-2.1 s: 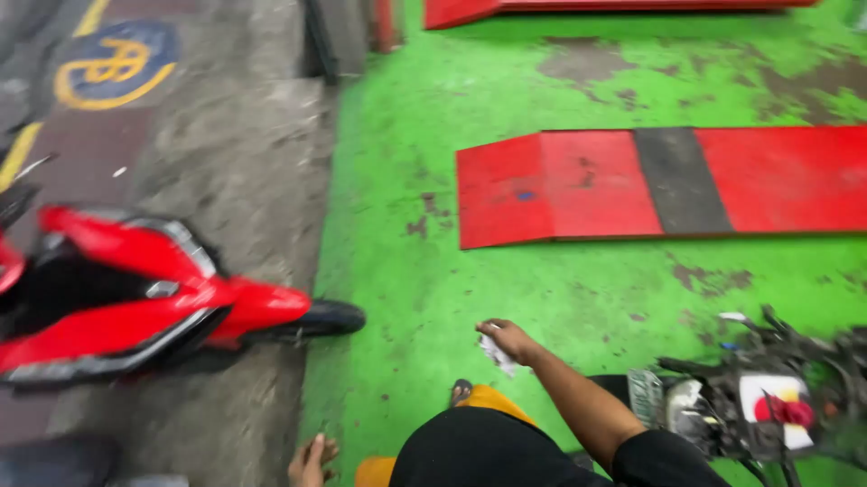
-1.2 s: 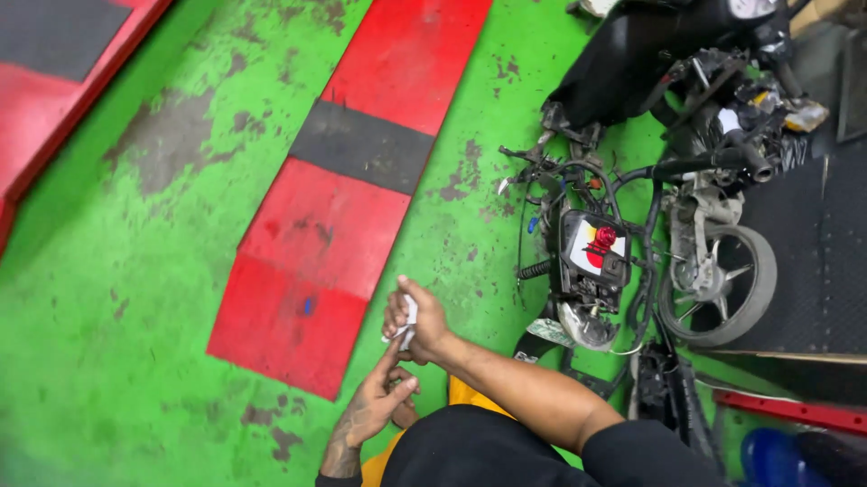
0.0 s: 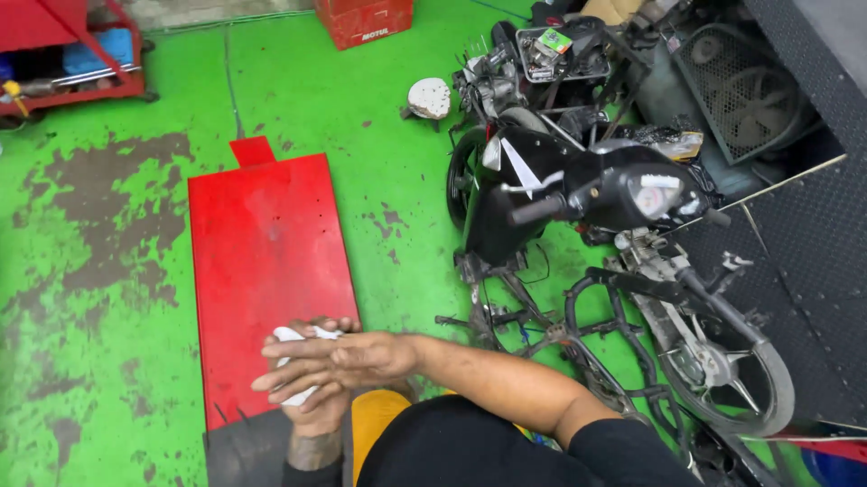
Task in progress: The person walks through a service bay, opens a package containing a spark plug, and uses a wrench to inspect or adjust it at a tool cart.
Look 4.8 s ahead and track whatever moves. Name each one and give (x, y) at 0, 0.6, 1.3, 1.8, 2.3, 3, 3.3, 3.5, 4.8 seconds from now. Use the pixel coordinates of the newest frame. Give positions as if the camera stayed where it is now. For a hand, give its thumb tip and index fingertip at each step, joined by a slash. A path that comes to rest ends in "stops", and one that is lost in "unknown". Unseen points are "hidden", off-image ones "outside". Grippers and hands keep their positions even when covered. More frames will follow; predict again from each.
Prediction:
crumpled white rag: (301, 363) (187, 45) outside (233, 2) outside outside outside outside outside
left hand: (261, 345)/(302, 324) (145, 27)/(175, 27) outside outside/(237, 8) outside outside outside outside outside
right hand: (333, 358)/(267, 352) (248, 38)/(210, 29) outside (423, 89)/(422, 96) outside outside outside outside outside

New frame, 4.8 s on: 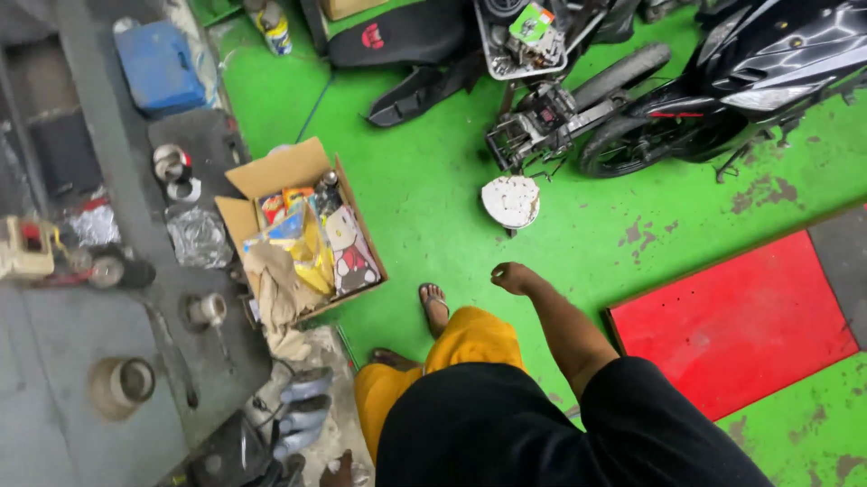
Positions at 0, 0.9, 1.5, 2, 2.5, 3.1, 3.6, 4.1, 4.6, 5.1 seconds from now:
crumpled white rag: (351, 473) (294, 398) (323, 277) (314, 182) (338, 123) outside outside (683, 14) outside (719, 27)
left hand: (349, 444)/(353, 461) (297, 367)/(280, 373) (334, 238)/(319, 245) (325, 166)/(320, 175) (351, 103)/(342, 115) outside outside (649, 56)/(699, 30) outside/(754, 19) outside/(777, 6)
right hand: (491, 279)/(493, 275) (484, 318)/(487, 318) (502, 221)/(506, 227) (513, 196)/(513, 200) (534, 262)/(528, 248) outside outside (689, 45)/(652, 31) (739, 67)/(719, 17) (715, 93)/(697, 63)

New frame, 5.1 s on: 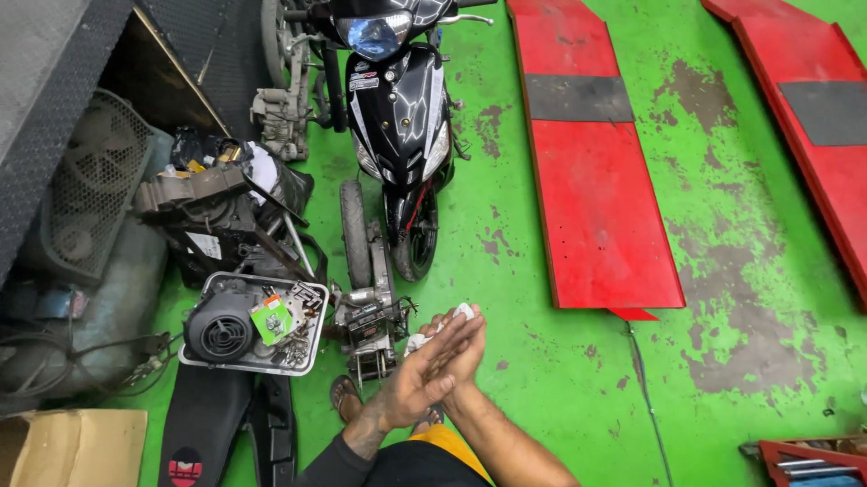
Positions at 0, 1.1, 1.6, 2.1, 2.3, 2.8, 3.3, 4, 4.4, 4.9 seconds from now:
crumpled white rag: (439, 329) (486, 328) (442, 347) (495, 317) (413, 348) (415, 337) (509, 472) outside (430, 434) (398, 419)
green blister pack of metal parts: (272, 321) (272, 321) (272, 321) (272, 321) (272, 321) (272, 321) (272, 321) (268, 324) (267, 326) (391, 367)
left hand: (456, 378)/(463, 318) (457, 377)/(467, 344) (469, 389)/(477, 314) (479, 393)/(479, 349) (433, 367)/(435, 333) (415, 360)/(413, 325) (302, 342)/(279, 345) (286, 337)/(247, 330) (283, 338)/(263, 332) (377, 391)/(387, 366)
right hand: (481, 311)/(448, 324) (490, 289)/(478, 317) (506, 331)/(485, 336) (524, 300)/(495, 287) (468, 338)/(388, 364) (418, 332)/(407, 324) (496, 429)/(509, 471) (492, 482)/outside (430, 421)/(427, 400) (387, 400)/(394, 405)

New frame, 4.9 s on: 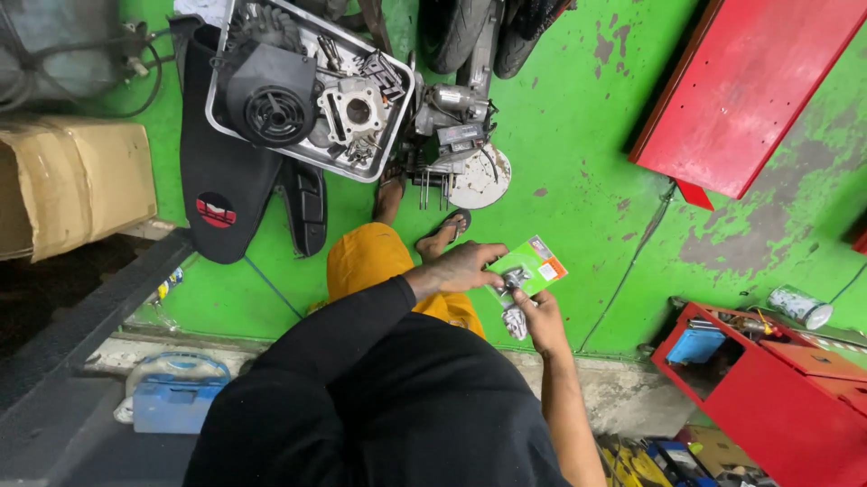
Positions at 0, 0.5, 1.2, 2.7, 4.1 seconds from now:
crumpled white rag: (515, 321) (550, 358) outside outside outside
green blister pack of metal parts: (526, 271) (588, 309) outside outside outside
left hand: (498, 284)/(510, 254) (572, 327)/(558, 303) outside outside outside
right hand: (509, 299)/(508, 297) (536, 329)/(542, 315) outside outside outside

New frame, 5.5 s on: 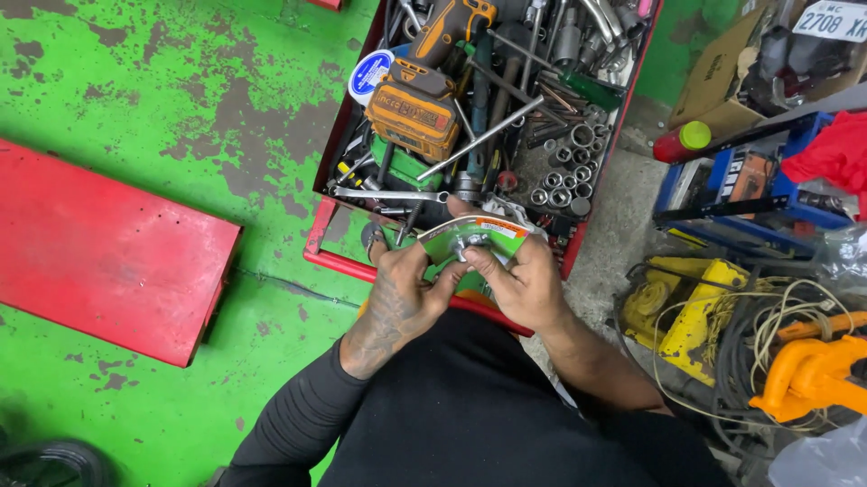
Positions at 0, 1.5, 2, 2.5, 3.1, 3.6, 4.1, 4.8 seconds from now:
green blister pack of metal parts: (473, 245) (471, 259) (482, 257) (481, 257) (482, 260) (483, 263) (482, 266) (498, 242)
left hand: (465, 266)/(454, 258) (446, 266)/(456, 279) (469, 307)/(443, 260) (466, 304)/(440, 265) (469, 307)/(442, 276) (470, 311)/(441, 287) (473, 317)/(443, 293) (449, 288)/(452, 315)
right hand: (457, 247)/(450, 221) (534, 211)/(444, 197) (575, 206)/(433, 205) (571, 203)/(432, 210) (570, 200)/(435, 220) (574, 204)/(437, 224) (572, 206)/(436, 232) (580, 174)/(459, 177)

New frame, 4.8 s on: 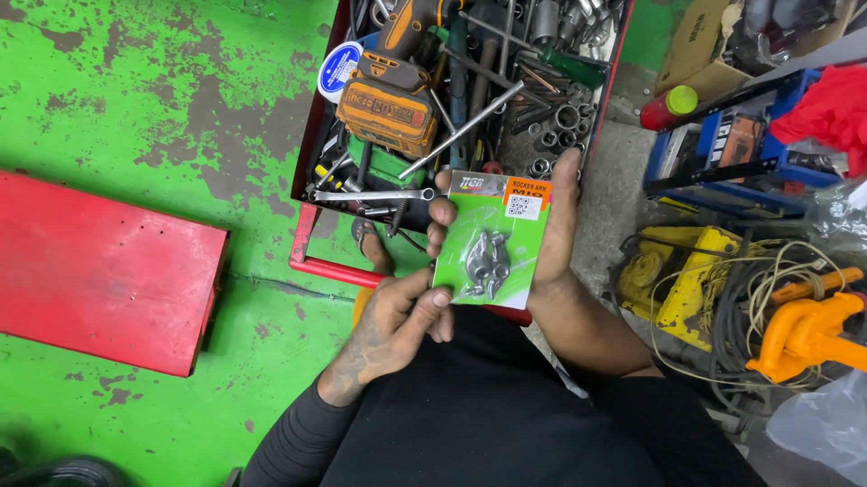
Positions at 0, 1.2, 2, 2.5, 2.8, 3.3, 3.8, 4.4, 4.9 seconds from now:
green blister pack of metal parts: (492, 241) (489, 248) (499, 246) (487, 264) (475, 267) (452, 283) (441, 253) (438, 237) (440, 228)
left hand: (445, 292)/(450, 319) (465, 294)/(460, 318) (487, 293)/(470, 296) (480, 318)/(457, 328) (466, 316)/(460, 331) (465, 315)/(441, 304) (438, 298)/(438, 271) (426, 277)/(419, 250) (433, 253)/(425, 228)
right hand: (572, 164)/(445, 177) (575, 190)/(446, 182) (544, 220)/(491, 222) (531, 220)/(500, 263) (502, 266)/(510, 228) (491, 257)/(490, 276) (444, 291)/(435, 248) (438, 258)/(428, 245) (428, 235)/(425, 231)

